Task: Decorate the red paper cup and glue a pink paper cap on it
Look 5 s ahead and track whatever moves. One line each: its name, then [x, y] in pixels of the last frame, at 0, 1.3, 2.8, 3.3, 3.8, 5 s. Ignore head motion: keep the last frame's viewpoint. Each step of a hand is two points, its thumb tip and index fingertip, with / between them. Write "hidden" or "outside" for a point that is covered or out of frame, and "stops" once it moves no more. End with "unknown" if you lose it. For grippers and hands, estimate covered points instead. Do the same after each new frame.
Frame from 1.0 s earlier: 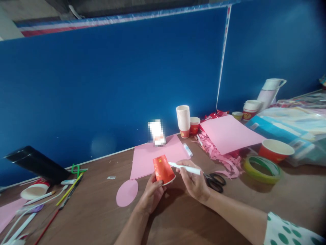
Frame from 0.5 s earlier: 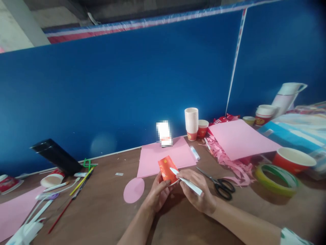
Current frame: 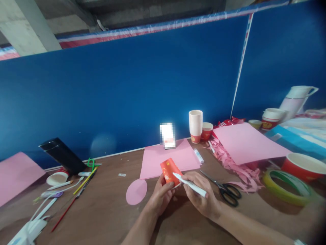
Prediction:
red paper cup: [171, 172] [170, 173] [170, 173] [172, 173] [172, 173] [177, 177]
left hand: [174, 182]/[174, 172] [175, 183]/[173, 168] [174, 181]/[172, 169] [176, 181]/[174, 169] [176, 182]/[174, 169] [183, 187]/[178, 171]

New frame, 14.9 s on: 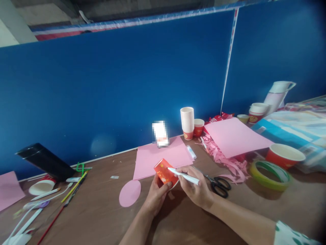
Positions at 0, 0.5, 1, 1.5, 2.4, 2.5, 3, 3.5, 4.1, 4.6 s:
left hand: [171, 182]/[169, 171] [170, 181]/[169, 169] [169, 180]/[169, 168] [167, 178]/[167, 166] [170, 180]/[167, 166] [170, 180]/[168, 166] [169, 179]/[168, 167] [167, 178]/[168, 166] [163, 177]/[166, 168] [161, 175]/[166, 170]

